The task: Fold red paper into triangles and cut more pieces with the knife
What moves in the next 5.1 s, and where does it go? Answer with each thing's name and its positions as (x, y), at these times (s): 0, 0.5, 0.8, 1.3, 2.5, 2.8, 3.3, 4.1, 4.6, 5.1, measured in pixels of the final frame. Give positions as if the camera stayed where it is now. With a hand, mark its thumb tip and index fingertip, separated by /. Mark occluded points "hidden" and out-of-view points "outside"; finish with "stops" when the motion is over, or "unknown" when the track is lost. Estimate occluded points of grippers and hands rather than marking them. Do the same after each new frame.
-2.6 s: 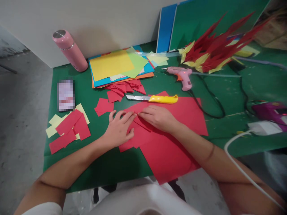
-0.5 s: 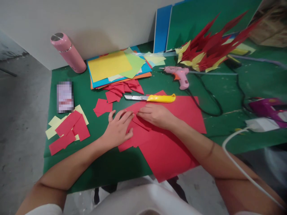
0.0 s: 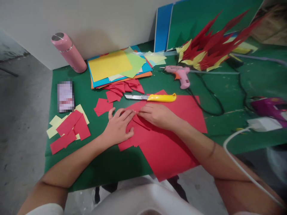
small folded red paper piece: (140, 120) (141, 120) (140, 117) (139, 115) (139, 111) (135, 115) (139, 120) (140, 122) stops
left hand: (133, 126)/(136, 113) (133, 125)/(136, 113) (133, 125)/(134, 114) (130, 121)/(133, 114) (129, 120)/(134, 120) (132, 120)/(134, 120) (132, 120)/(134, 117) stops
right hand: (142, 114)/(138, 115) (146, 118)/(146, 117) (142, 117)/(140, 113) (141, 120)/(140, 111) (140, 120)/(136, 121) (136, 118)/(133, 117) (140, 114)/(138, 114) (140, 115)/(137, 115) stops

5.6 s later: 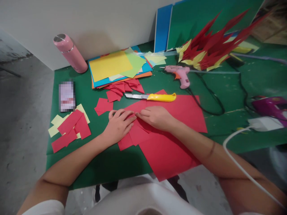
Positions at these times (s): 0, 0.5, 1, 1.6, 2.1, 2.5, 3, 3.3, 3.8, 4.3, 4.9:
small folded red paper piece: (141, 122) (140, 122) (139, 121) (139, 122) (139, 122) (140, 122) (141, 120) (140, 118) (139, 117) (137, 117) (136, 116)
left hand: (132, 121)/(136, 118) (133, 122)/(135, 116) (127, 115)/(131, 113) (130, 118)/(133, 113) (131, 118)/(134, 113) (130, 118)/(134, 113) (130, 118)/(132, 113) (130, 119)/(132, 120) (131, 121)/(132, 121) (127, 119)/(134, 121) (133, 120)/(134, 122)
right hand: (141, 115)/(138, 115) (140, 116)/(139, 116) (138, 118)/(138, 116) (138, 117)/(140, 117) (138, 118)/(139, 117) (142, 117)/(145, 118) (143, 117)/(145, 116) (145, 114)/(143, 112) (143, 119)/(139, 111) (140, 125)/(135, 118) (137, 119)/(138, 121)

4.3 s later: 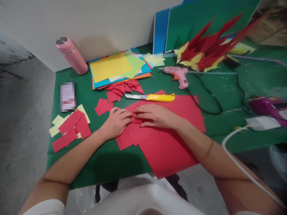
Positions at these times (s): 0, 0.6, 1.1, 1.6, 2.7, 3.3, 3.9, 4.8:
small folded red paper piece: (136, 117) (136, 116) (135, 116) (135, 116) (135, 115) (136, 115) (137, 114) (141, 111)
left hand: (126, 119)/(133, 121) (133, 120)/(134, 121) (133, 120)/(131, 121) (132, 120)/(132, 122) (124, 122)/(131, 125) (123, 122)/(131, 125) (126, 122)/(131, 125) (123, 123)/(137, 123)
right hand: (140, 124)/(135, 118) (137, 119)/(137, 121) (136, 117)/(138, 119) (136, 117)/(138, 119) (136, 117)/(139, 119) (136, 117)/(139, 119) (137, 116)/(138, 116) (149, 106)/(147, 108)

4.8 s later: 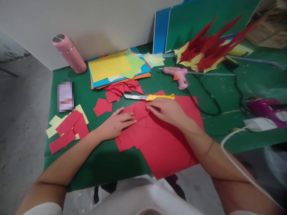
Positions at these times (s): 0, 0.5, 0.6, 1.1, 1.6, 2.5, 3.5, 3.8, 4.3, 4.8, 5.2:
small folded red paper piece: (140, 112) (138, 111) (138, 111) (135, 110) (135, 109) (137, 116) (138, 119) stops
left hand: (122, 124)/(137, 124) (130, 127)/(138, 122) (133, 132)/(138, 122) (136, 138)/(140, 121) (137, 136)/(142, 119) (130, 123)/(137, 122) (135, 127)/(140, 123) (137, 130)/(140, 122) (134, 126)/(137, 118) (133, 124)/(134, 118) (133, 124)/(135, 113)
right hand: (148, 107)/(146, 109) (140, 110)/(144, 112) (139, 108)/(146, 112) (137, 111)/(142, 114) (137, 107)/(143, 112) (136, 112)/(144, 117) (137, 109)/(139, 111) (137, 110)/(136, 113) stops

